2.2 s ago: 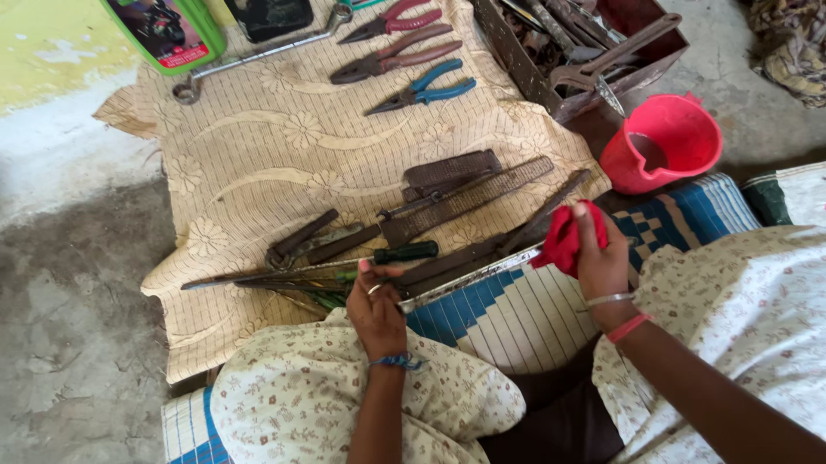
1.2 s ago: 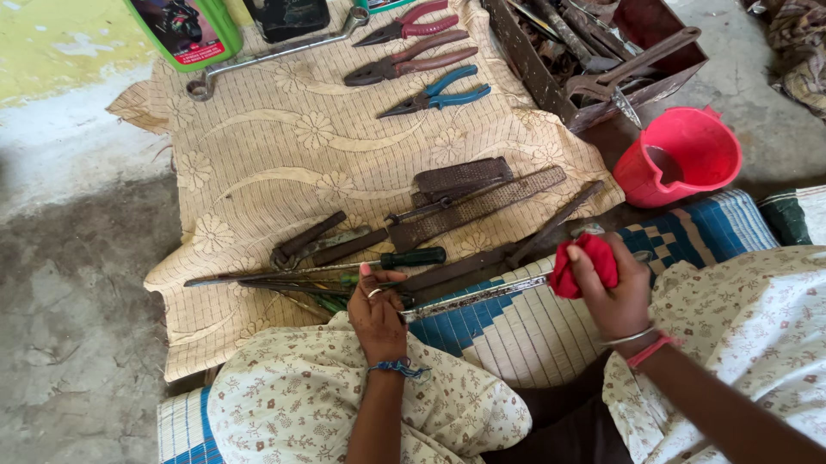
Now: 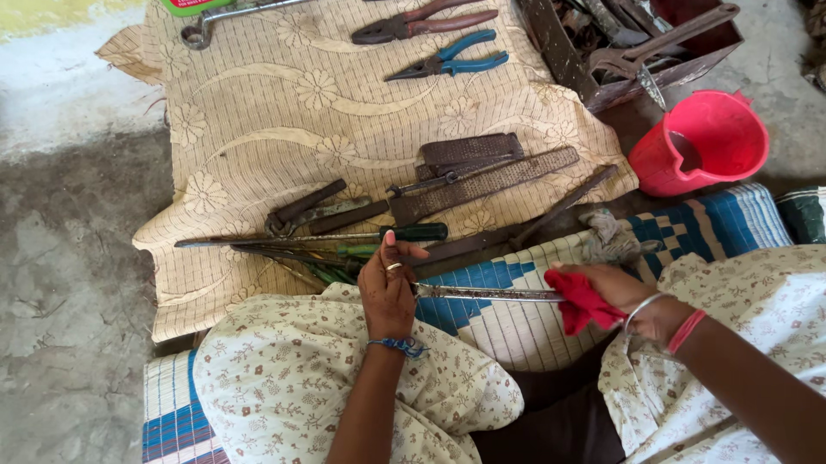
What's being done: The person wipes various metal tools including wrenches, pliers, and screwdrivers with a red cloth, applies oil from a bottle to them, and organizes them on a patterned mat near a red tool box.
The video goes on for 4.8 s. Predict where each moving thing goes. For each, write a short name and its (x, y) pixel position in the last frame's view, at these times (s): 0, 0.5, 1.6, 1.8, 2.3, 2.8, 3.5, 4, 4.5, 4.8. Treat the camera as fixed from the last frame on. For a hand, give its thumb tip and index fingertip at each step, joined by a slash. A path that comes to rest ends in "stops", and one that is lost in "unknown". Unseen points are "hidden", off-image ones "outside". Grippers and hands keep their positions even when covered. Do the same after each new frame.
silver double-ended ring wrench: (490, 294) (483, 284) (498, 286) (506, 266) (510, 285) (504, 281) (487, 285) (477, 285) (483, 280) (484, 279)
red cloth: (582, 300) (581, 266) (588, 263) (607, 231) (587, 264) (550, 262) (538, 271) (499, 275) (543, 273) (538, 275)
left hand: (384, 244)/(416, 255) (368, 250)/(400, 254) (412, 262)/(429, 262) (415, 253)/(442, 270) (432, 263)/(432, 262) (431, 267)/(437, 267) (417, 254)/(427, 259) (411, 252)/(415, 249) (419, 265)/(396, 247) (423, 267)/(399, 241)
right hand: (562, 265)/(556, 291) (569, 254)/(581, 247) (582, 234)/(565, 249) (614, 205)/(605, 212) (584, 231)/(567, 250) (539, 274)/(553, 232) (534, 303)/(531, 251) (512, 317)/(501, 255) (549, 286)/(549, 253) (544, 281)/(544, 256)

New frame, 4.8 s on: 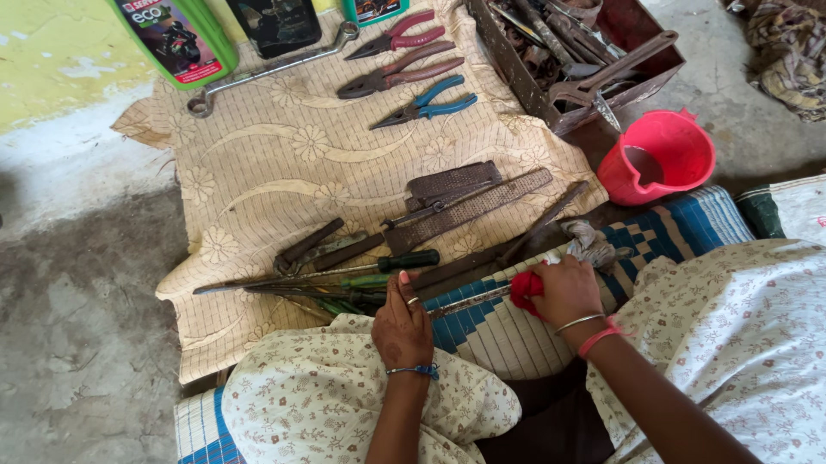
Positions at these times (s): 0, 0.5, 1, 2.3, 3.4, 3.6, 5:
silver double-ended ring wrench: (472, 300) (464, 300) (468, 306) (396, 276) (454, 317) (472, 319) (464, 327)
red cloth: (525, 290) (491, 291) (452, 320) (514, 280) (588, 219) (554, 300) (600, 247)
left hand: (416, 295)/(391, 273) (397, 280)/(411, 281) (399, 284)/(409, 281) (389, 284)/(414, 291) (446, 331)/(440, 311) (447, 339)/(454, 305) (462, 334)/(455, 319)
right hand: (532, 295)/(528, 272) (511, 304)/(504, 287) (471, 322)/(451, 300) (515, 268)/(509, 264) (598, 181)/(555, 193) (520, 282)/(526, 270) (603, 195)/(587, 185)

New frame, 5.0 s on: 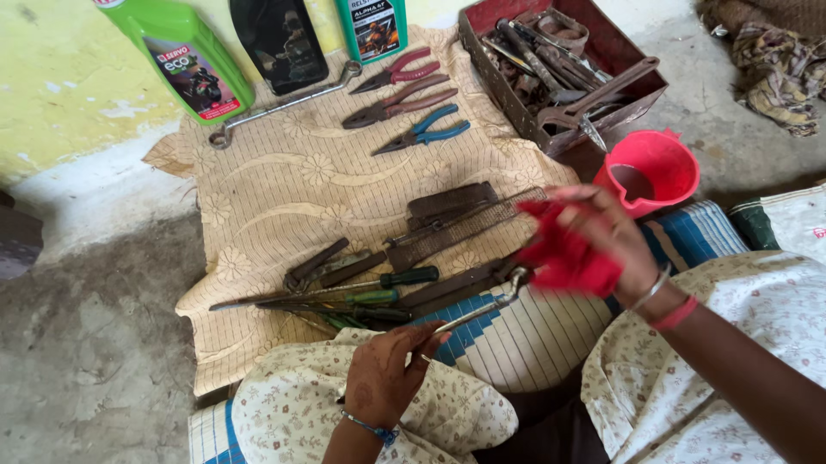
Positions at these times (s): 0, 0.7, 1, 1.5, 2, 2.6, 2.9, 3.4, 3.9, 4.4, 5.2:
silver double-ended ring wrench: (445, 329) (464, 324) (472, 337) (480, 331) (502, 331) (468, 349) (503, 328) (512, 308) (514, 297) (523, 292) (513, 287)
red cloth: (568, 251) (533, 277) (556, 338) (547, 290) (582, 293) (552, 347) (551, 264) (530, 241) (550, 229) (568, 214) (538, 222)
left hand: (443, 335)/(437, 322) (466, 331)/(457, 317) (463, 352)/(459, 337) (478, 345)/(480, 347) (503, 350)/(499, 353) (469, 363)/(455, 350) (505, 344)/(509, 346) (514, 323)/(514, 332) (508, 313)/(527, 313) (515, 311)/(534, 311) (505, 302)/(523, 302)
right hand: (567, 204)/(553, 195) (556, 215)/(547, 226) (520, 314)/(557, 315) (571, 235)/(555, 258) (589, 236)/(574, 269) (528, 320)/(556, 335) (572, 222)/(559, 244) (571, 218)/(554, 224) (572, 208)/(547, 206) (592, 200)/(566, 200) (554, 213)/(530, 203)

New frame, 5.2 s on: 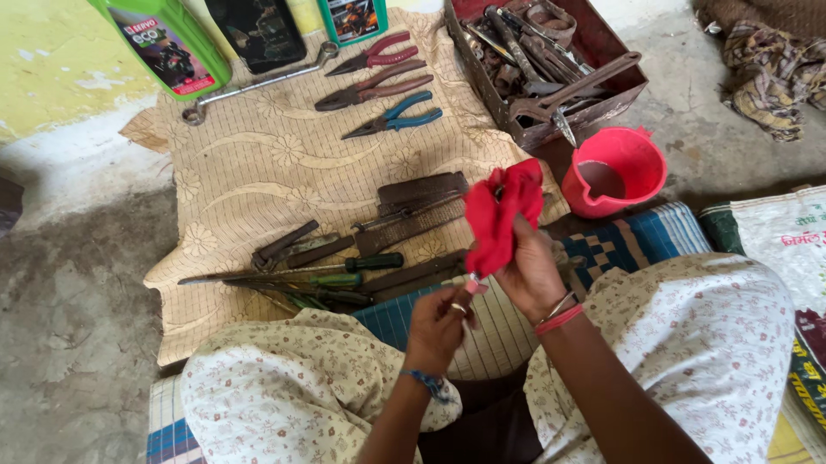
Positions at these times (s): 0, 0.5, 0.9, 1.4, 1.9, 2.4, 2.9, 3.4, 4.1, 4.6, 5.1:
silver double-ended ring wrench: (474, 277) (448, 241) (448, 260) (384, 282) (421, 286) (424, 307) (427, 314) (425, 275) (449, 326) (441, 323) (444, 307)
red cloth: (501, 214) (461, 220) (462, 274) (447, 282) (508, 220) (493, 256) (488, 263) (494, 187) (529, 296) (496, 275) (514, 245)
left hand: (466, 292)/(484, 292) (439, 204)/(434, 168) (463, 224)/(451, 188) (350, 247)/(328, 286) (408, 321)/(379, 347) (408, 331)/(378, 348) (415, 334)/(382, 349) (405, 314)/(397, 318) (427, 349)/(393, 357) (429, 342)/(397, 352) (422, 330)/(391, 350)
right hand: (515, 206)/(495, 195) (431, 247)/(430, 222) (445, 292)/(443, 272) (453, 292)/(449, 271) (530, 205)/(506, 208) (483, 233)/(488, 255) (493, 269)/(507, 264) (506, 161)/(496, 171) (499, 270)/(504, 294) (498, 282)/(501, 266) (510, 233)/(516, 235)

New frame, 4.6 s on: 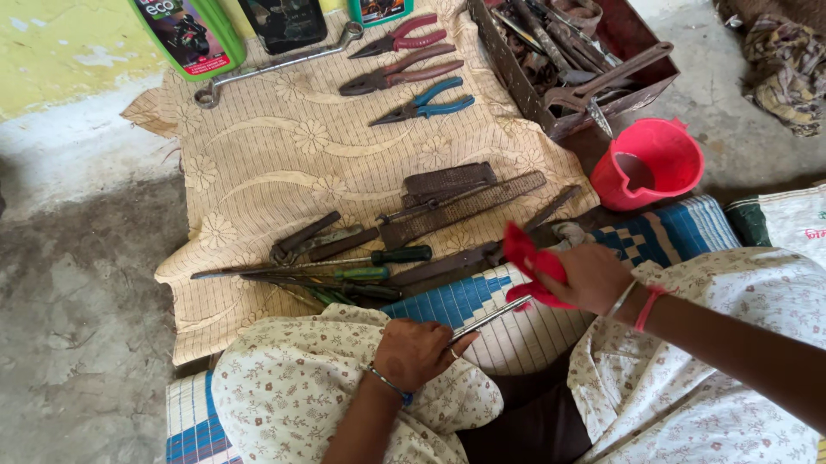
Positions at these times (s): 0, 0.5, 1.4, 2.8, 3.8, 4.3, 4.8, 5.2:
silver double-ended ring wrench: (485, 321) (490, 305) (481, 292) (469, 248) (376, 228) (358, 276) (358, 278) (355, 283)
red cloth: (534, 271) (554, 240) (538, 220) (551, 187) (389, 272) (411, 315) (488, 228) (432, 316)
left hand: (473, 341)/(438, 352) (468, 329)/(433, 349) (461, 315)/(436, 340) (443, 303)/(427, 306) (378, 275)/(387, 274) (339, 269)/(344, 262) (308, 271)/(316, 268) (314, 270)/(320, 268)
right hand: (537, 279)/(538, 262) (552, 227)/(554, 230) (548, 222)/(561, 211) (578, 181)/(537, 175) (400, 273)/(394, 278) (414, 310)/(405, 310) (479, 229)/(471, 226) (426, 316)/(430, 301)

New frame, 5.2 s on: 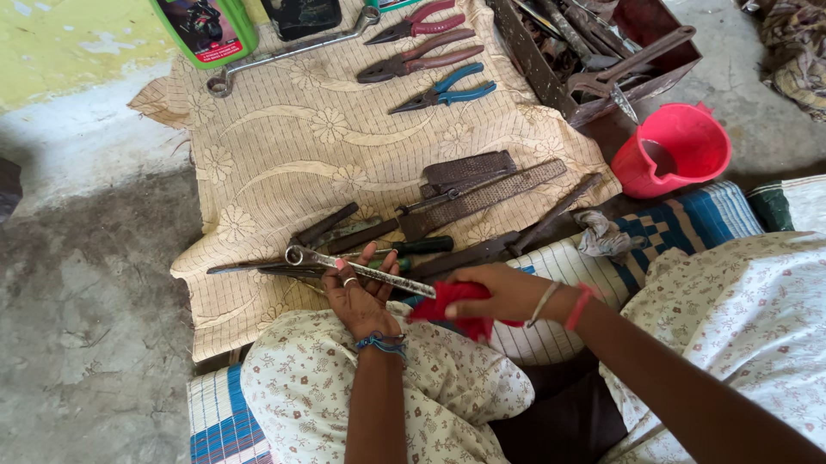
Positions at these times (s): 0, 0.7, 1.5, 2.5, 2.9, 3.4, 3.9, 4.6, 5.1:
silver double-ended ring wrench: (377, 275) (479, 271) (516, 251) (489, 240) (477, 277) (468, 243) (473, 286) (477, 306) (448, 282)
red cloth: (458, 307) (520, 250) (559, 192) (498, 211) (462, 237) (456, 208) (462, 252) (489, 285) (454, 303)
left hand: (335, 261)/(341, 259) (456, 268)/(466, 234) (522, 261)/(525, 265) (495, 260)/(483, 249) (482, 282)/(478, 264) (470, 270)/(466, 254) (480, 291)/(480, 279) (513, 203)/(496, 204) (472, 228)/(469, 194)
right hand: (453, 307)/(453, 291) (514, 285)/(537, 251) (572, 198)/(565, 176) (535, 173)/(508, 192) (448, 240)/(462, 230) (459, 162)/(453, 192) (451, 202)/(474, 239) (482, 200)/(462, 206) (453, 304)/(449, 286)

